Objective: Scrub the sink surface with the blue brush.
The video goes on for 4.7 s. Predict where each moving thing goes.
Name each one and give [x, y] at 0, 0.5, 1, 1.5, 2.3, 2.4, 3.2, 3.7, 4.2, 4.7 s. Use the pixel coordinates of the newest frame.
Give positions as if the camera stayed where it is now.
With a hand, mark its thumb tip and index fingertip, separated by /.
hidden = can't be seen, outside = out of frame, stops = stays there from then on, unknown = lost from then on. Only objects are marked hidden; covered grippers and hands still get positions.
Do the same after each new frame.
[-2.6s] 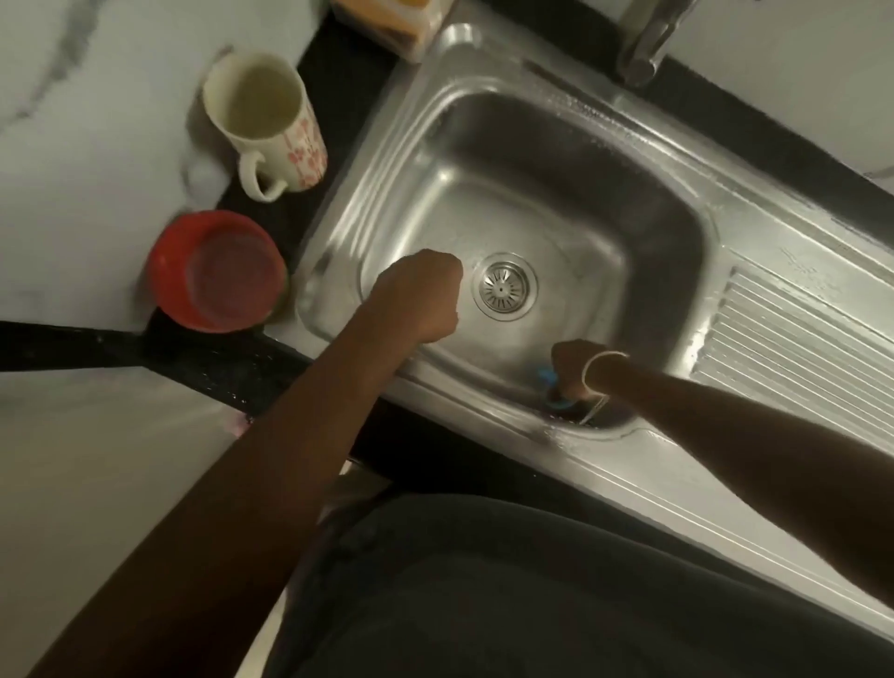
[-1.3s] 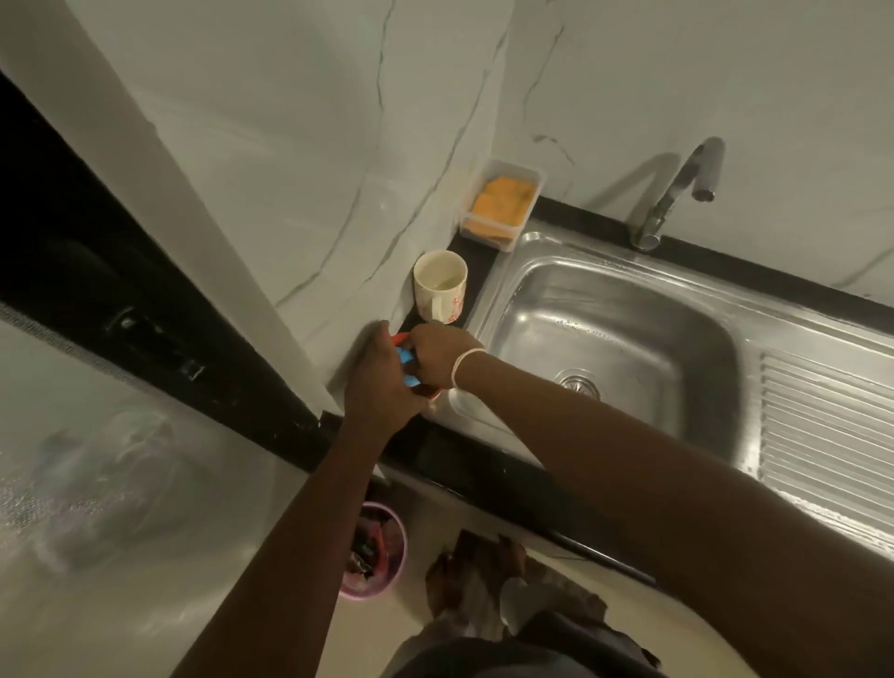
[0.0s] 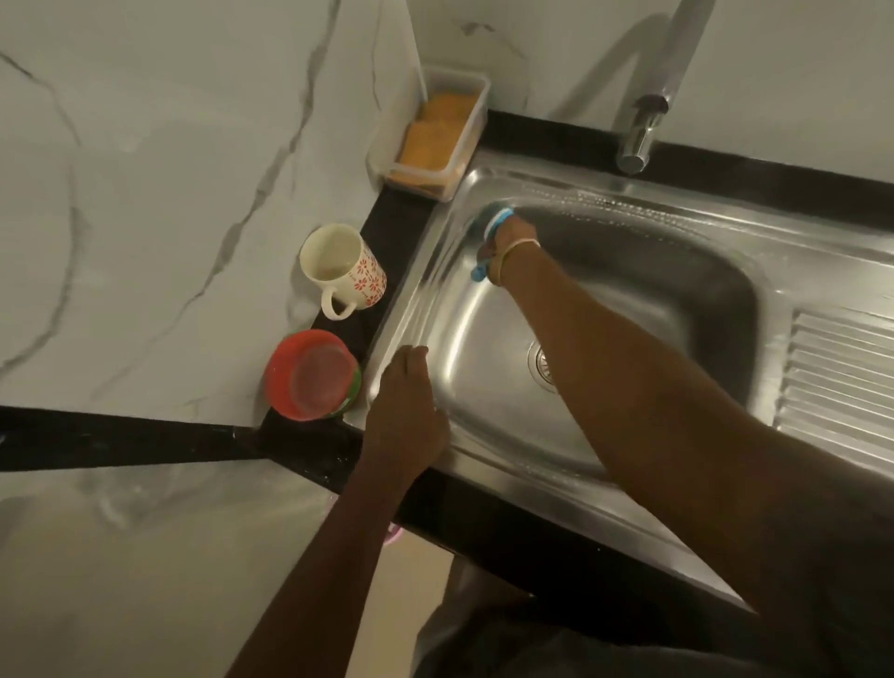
blue scrub brush: [493, 232] [484, 259] [546, 436] [722, 331] outside outside outside [836, 422] outside [862, 269]
left hand: [443, 407]/[426, 347] [417, 388]/[415, 340] [446, 381]/[426, 346] [548, 443]/[528, 421] [715, 528]/[700, 481] [739, 532]/[717, 495] [791, 508]/[782, 457] [786, 523]/[773, 500] [794, 519]/[776, 497] [796, 522]/[766, 475]
right hand: [500, 230]/[489, 231] [484, 255]/[478, 261] [530, 418]/[553, 428] [662, 388]/[664, 385] outside outside outside [838, 438]/[842, 435] outside [862, 278]/[863, 273]

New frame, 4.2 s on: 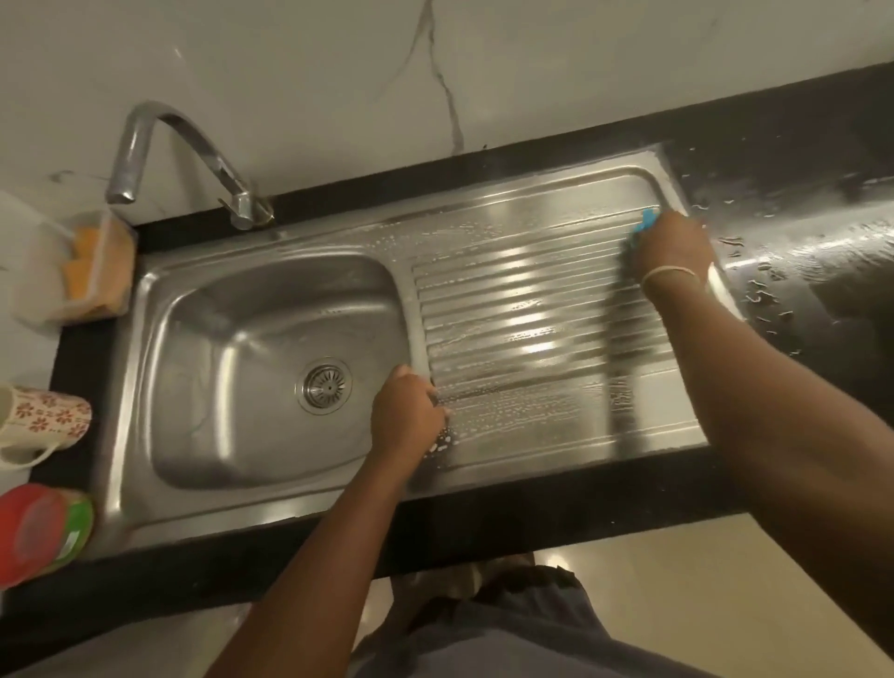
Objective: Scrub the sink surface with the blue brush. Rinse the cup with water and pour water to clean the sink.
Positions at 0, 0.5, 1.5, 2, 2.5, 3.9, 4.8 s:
blue scrub brush: [645, 222] [407, 226] [415, 209] [261, 322] [39, 486] [37, 538] [31, 532]
left hand: [451, 409]/[438, 401] [460, 409]/[434, 388] [410, 419]/[392, 392] [178, 429]/[159, 391] outside [1, 564]/outside outside
right hand: [645, 233]/[658, 235] [407, 231]/[417, 227] [410, 223]/[423, 217] unknown

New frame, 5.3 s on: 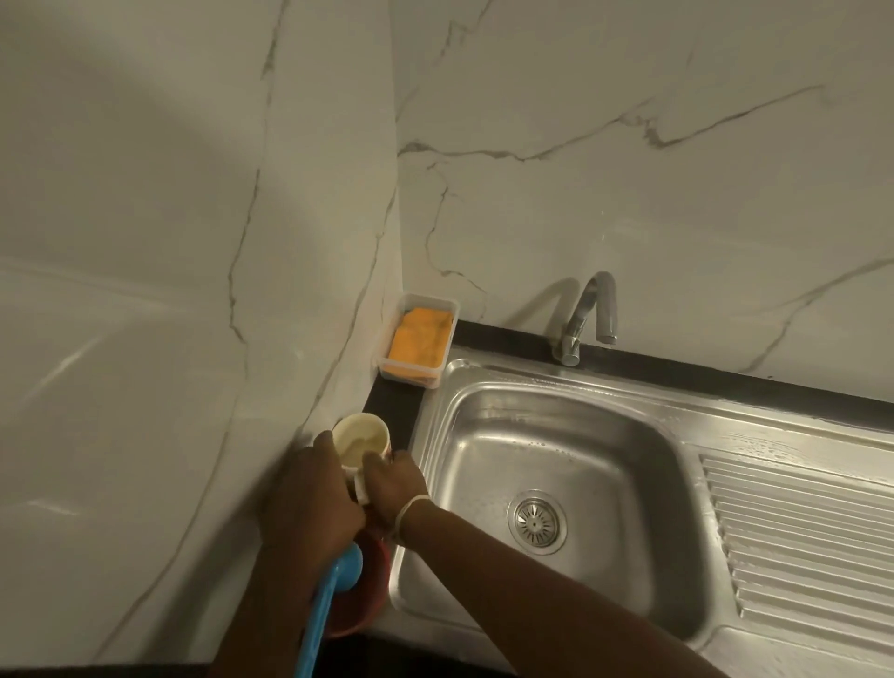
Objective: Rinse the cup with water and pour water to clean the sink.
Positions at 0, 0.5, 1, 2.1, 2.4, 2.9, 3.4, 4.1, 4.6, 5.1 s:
cream mug with red flowers: [362, 447] [446, 448] [579, 421] [570, 412] [571, 404] [567, 402] [575, 400] [577, 397] [571, 402] [571, 407]
left hand: [367, 499]/[339, 440] [451, 458]/[413, 390] [605, 355]/[590, 337] [576, 370]/[572, 392] [576, 362]/[575, 391] [560, 372]/[568, 391] [566, 378]/[578, 393] [555, 343]/[550, 363] [547, 355]/[551, 367] [575, 343]/[562, 352]
right hand: [367, 454]/[376, 459] [464, 453]/[449, 453] [596, 432]/[583, 413] [584, 415]/[575, 401] [588, 407]/[578, 393] [587, 401]/[580, 386] [585, 409]/[582, 393] [593, 409]/[579, 386] [583, 409]/[573, 390] [585, 414]/[571, 399]

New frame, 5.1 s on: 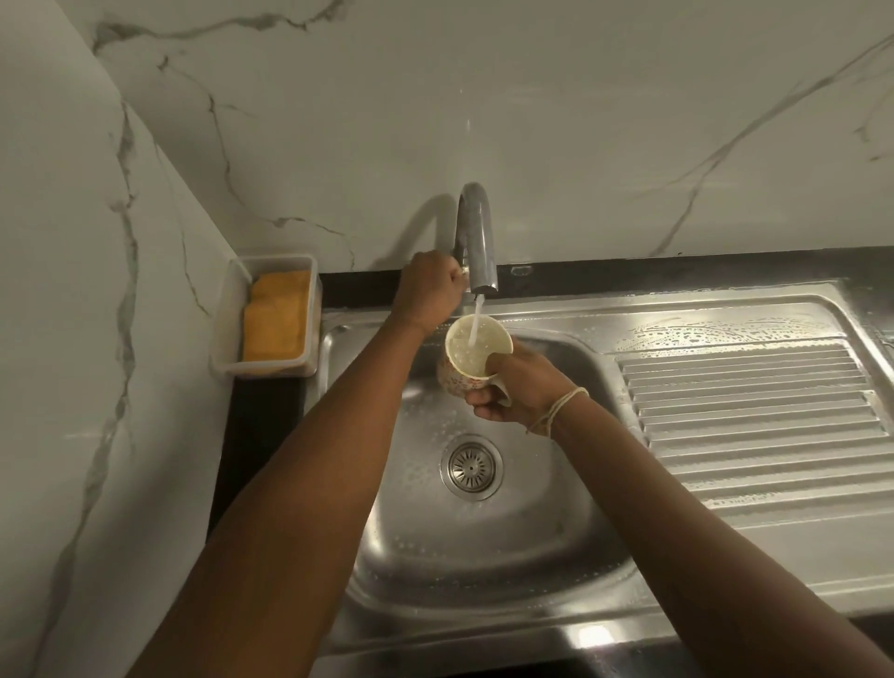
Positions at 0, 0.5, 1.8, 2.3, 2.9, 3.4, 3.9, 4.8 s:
cream mug with red flowers: [475, 355] [708, 408] [880, 522] outside outside [825, 438] [873, 425] [506, 393]
chrome tap lever: [462, 273] [469, 288] [469, 288] [469, 288] [469, 288] [469, 288] [469, 288] [462, 311]
left hand: [462, 281]/[448, 297] [600, 391]/[586, 388] [746, 501]/[680, 455] outside/[865, 458] [883, 451]/[872, 403] [741, 417]/[690, 373] [617, 490]/[537, 456] [466, 313]/[479, 278]
right hand: [487, 370]/[471, 351] [744, 417]/[713, 403] [853, 485]/outside outside outside [815, 387]/[839, 400] outside [544, 388]/[537, 405]

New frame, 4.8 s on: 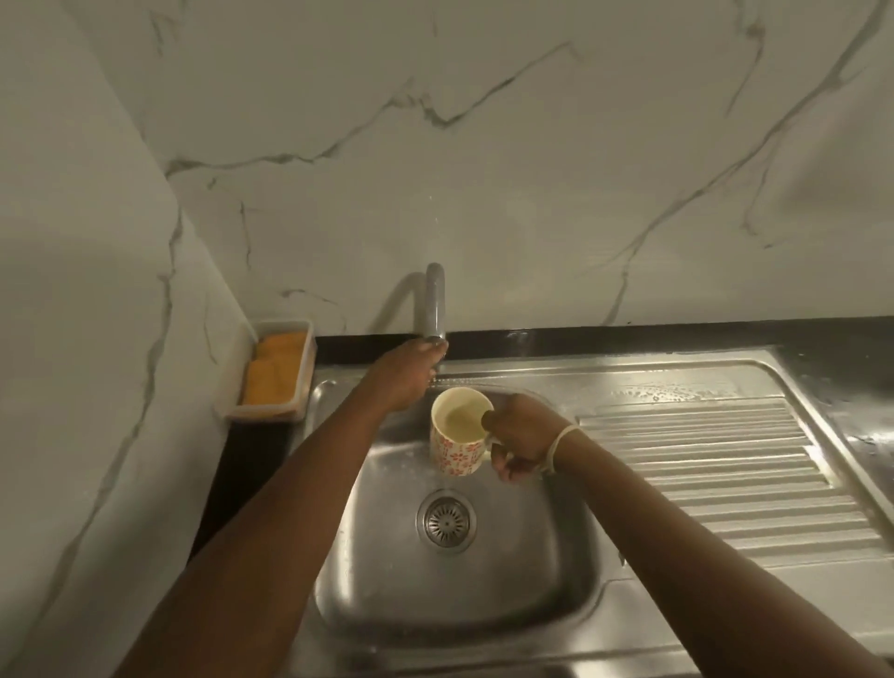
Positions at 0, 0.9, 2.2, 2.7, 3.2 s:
cream mug with red flowers: [461, 431] [433, 406] stops
left hand: [434, 366]/[446, 337] [413, 353]/[415, 348] [417, 356]/[421, 348] stops
right hand: [492, 426]/[489, 442] [459, 403]/[454, 419] [457, 396]/[451, 419] [460, 393]/[458, 421] [454, 401]/[450, 426]

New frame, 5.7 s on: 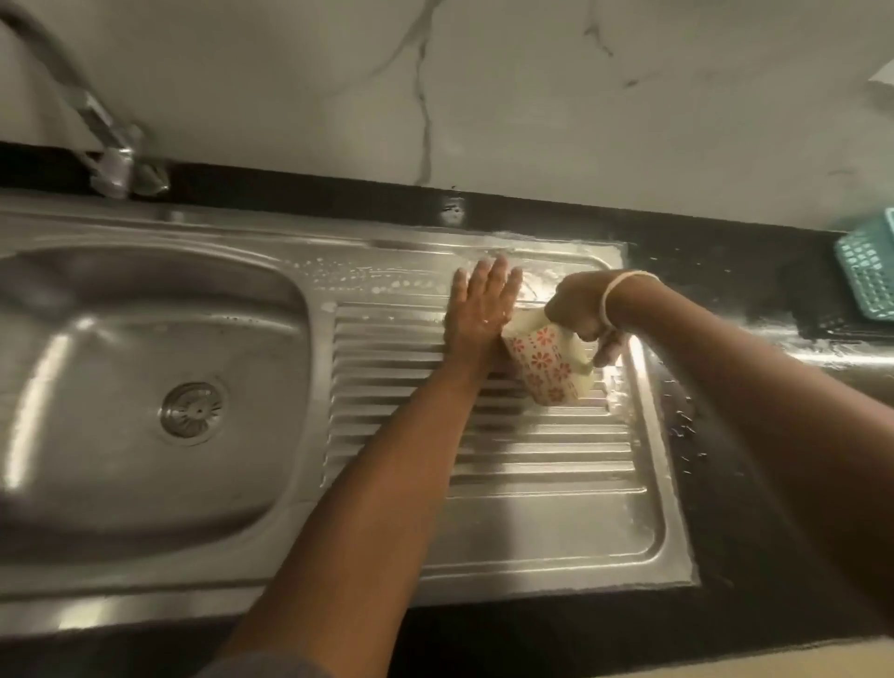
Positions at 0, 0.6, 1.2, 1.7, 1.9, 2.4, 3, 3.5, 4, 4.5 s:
cream mug with red flowers: [546, 356] [415, 351] [742, 531] [579, 524] [509, 509] [370, 390] [49, 315] [18, 259] [29, 238] [28, 242]
left hand: [526, 329]/[511, 270] [404, 334]/[354, 280] [646, 496]/[639, 431] [517, 477]/[498, 422] [452, 474]/[409, 402] [318, 453]/[262, 390] [79, 230]/[72, 167] [80, 227]/[62, 157] [56, 179]/[82, 184] [69, 178]/[83, 195]
right hand: [559, 322]/[565, 330] [432, 307]/[451, 326] [702, 507]/[757, 515] [523, 494]/[558, 483] [450, 478]/[487, 471] [337, 336]/[398, 368] [80, 291]/[93, 325] [44, 245]/[56, 277] [53, 236]/[63, 257] [46, 236]/[66, 250]

